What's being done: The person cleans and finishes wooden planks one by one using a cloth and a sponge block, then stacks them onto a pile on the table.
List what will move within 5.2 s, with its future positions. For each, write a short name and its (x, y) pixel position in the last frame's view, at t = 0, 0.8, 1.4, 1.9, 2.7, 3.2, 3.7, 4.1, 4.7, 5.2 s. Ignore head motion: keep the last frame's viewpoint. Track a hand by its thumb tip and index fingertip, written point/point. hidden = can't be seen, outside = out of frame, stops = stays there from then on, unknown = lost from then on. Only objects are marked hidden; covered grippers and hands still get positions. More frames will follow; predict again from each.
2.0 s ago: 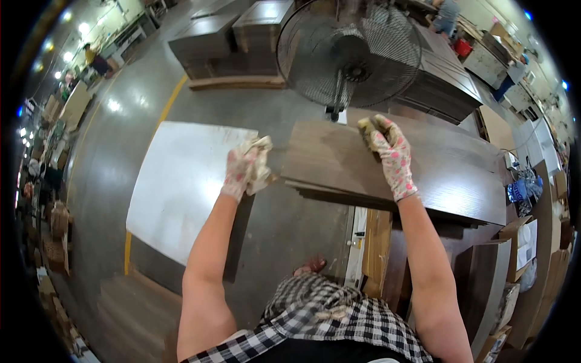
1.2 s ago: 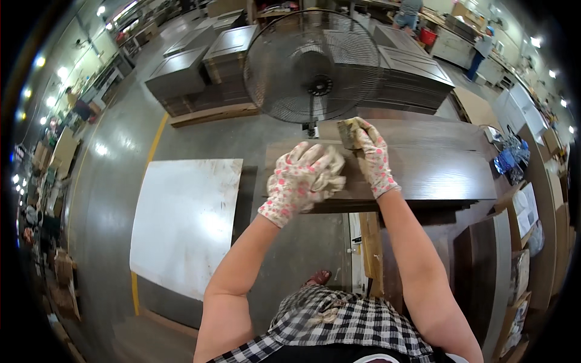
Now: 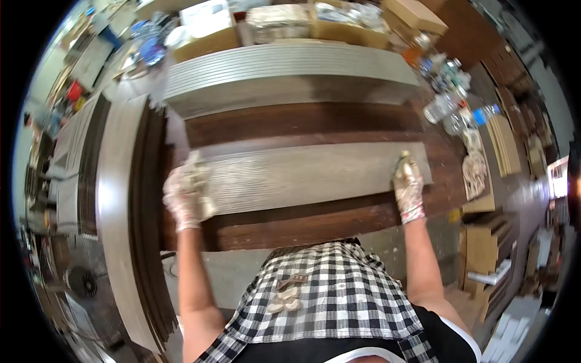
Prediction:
crumpled off-white cloth: (198, 184) (156, 196) (170, 230) (314, 209) (277, 221) (289, 205) (318, 195) (371, 188) (230, 185) (404, 160)
grey-yellow sponge block: (403, 165) (457, 143) (449, 163) (359, 155) (223, 171) (348, 152) (407, 153) (446, 175) (439, 178) (431, 179)
grey wood-grain plank: (304, 176) (318, 165) (312, 191) stops
left hand: (193, 173)/(197, 167) (142, 186)/(138, 173) (161, 225)/(152, 216) (309, 222)/(312, 204) (275, 226)/(271, 208) (280, 213)/(283, 198) (316, 203)/(317, 187) (365, 195)/(371, 180) (230, 176)/(226, 163) (403, 163)/(412, 151)
right hand: (405, 166)/(405, 155) (464, 147)/(461, 134) (457, 165)/(451, 157) (361, 162)/(360, 143) (225, 177)/(221, 159) (345, 163)/(350, 142) (407, 154)/(413, 144) (451, 175)/(446, 169) (447, 180)/(443, 178) (437, 183)/(434, 186)

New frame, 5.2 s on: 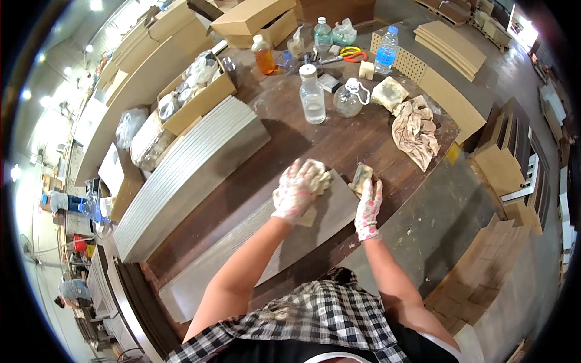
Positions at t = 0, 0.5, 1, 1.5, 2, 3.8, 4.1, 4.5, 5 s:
crumpled off-white cloth: (313, 184) (228, 219) (199, 306) (197, 313) outside (182, 291) (157, 302) (182, 326) (222, 306)
grey-yellow sponge block: (362, 178) (377, 185) (283, 268) (301, 247) (160, 303) (327, 145) (350, 122) (362, 146) (252, 215)
grey wood-grain plank: (268, 247) (268, 247) (266, 242) (249, 250) (175, 318) (135, 339) stops
grey wood-grain plank: (251, 223) (251, 223) (251, 223) (251, 223) (251, 223) (262, 232) (254, 228) (270, 244) (268, 250)
left hand: (314, 188)/(318, 168) (222, 214)/(217, 202) (191, 311)/(181, 307) (194, 321)/(188, 315) outside (174, 291)/(167, 288) (151, 306)/(145, 300) (171, 329)/(167, 325) (217, 303)/(215, 297)
right hand: (368, 181)/(375, 179) (385, 189)/(381, 175) (285, 267)/(280, 256) (312, 244)/(297, 234) (159, 303)/(157, 299) (327, 145)/(337, 137) (358, 116)/(346, 113) (370, 142)/(359, 138) (253, 220)/(247, 203)

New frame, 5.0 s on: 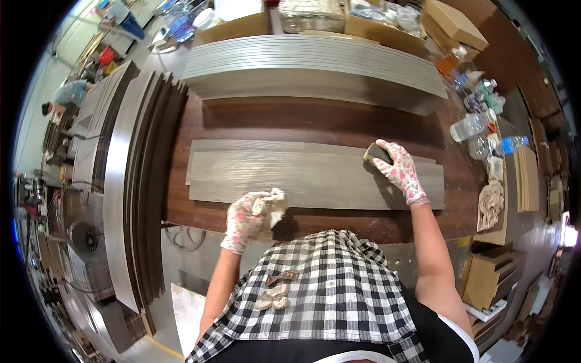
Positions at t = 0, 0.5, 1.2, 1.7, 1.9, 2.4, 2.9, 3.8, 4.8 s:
crumpled off-white cloth: (270, 211) (277, 218) (256, 226) (319, 196) (387, 185) (360, 173) (178, 197) (224, 219) (172, 332)
grey-yellow sponge block: (377, 155) (228, 150) (383, 155) (449, 174) (450, 186) (450, 184) (456, 183) (376, 207) (154, 209)
grey wood-grain plank: (313, 181) (313, 181) (313, 181) (313, 181) (313, 181) (313, 181) (308, 180) (341, 179) (152, 188)
left hand: (267, 205)/(267, 196) (272, 221)/(270, 209) (251, 222)/(251, 215) (323, 214)/(325, 184) (388, 209)/(397, 183) (362, 190)/(370, 161) (168, 187)/(169, 183) (232, 207)/(230, 204) (156, 326)/(152, 323)
right hand: (376, 161)/(380, 143) (227, 154)/(229, 136) (381, 162)/(387, 145) (453, 177)/(459, 171) (454, 193)/(456, 187) (455, 191)/(457, 183) (461, 185)/(461, 178) (387, 206)/(376, 196) (148, 199)/(148, 204)

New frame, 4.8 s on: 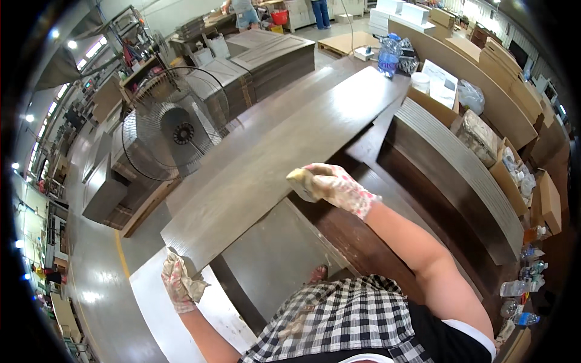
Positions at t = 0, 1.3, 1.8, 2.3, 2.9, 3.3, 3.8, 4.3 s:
crumpled off-white cloth: (188, 279) (337, 188) (320, 174) (280, 184) (346, 254) (358, 260) (322, 241) (401, 265)
grey-yellow sponge block: (302, 183) (477, 306) (490, 314) (480, 318) (413, 234) (364, 190) (463, 283) (477, 294)
grey wood-grain plank: (281, 159) (300, 127) stops
grey wood-grain plank: (413, 234) (404, 257) (422, 265) (396, 265) stops
left hand: (177, 261)/(175, 254) (339, 171)/(337, 164) (323, 158)/(325, 149) (277, 177)/(268, 159) (342, 241)/(347, 232) (353, 249)/(359, 241) (318, 223)/(322, 215) (399, 258)/(403, 246)
right hand: (310, 173)/(297, 174) (479, 308)/(482, 310) (493, 320)/(493, 314) (480, 319)/(488, 313) (409, 239)/(417, 226) (363, 194)/(368, 182) (461, 288)/(470, 279) (479, 296)/(487, 293)

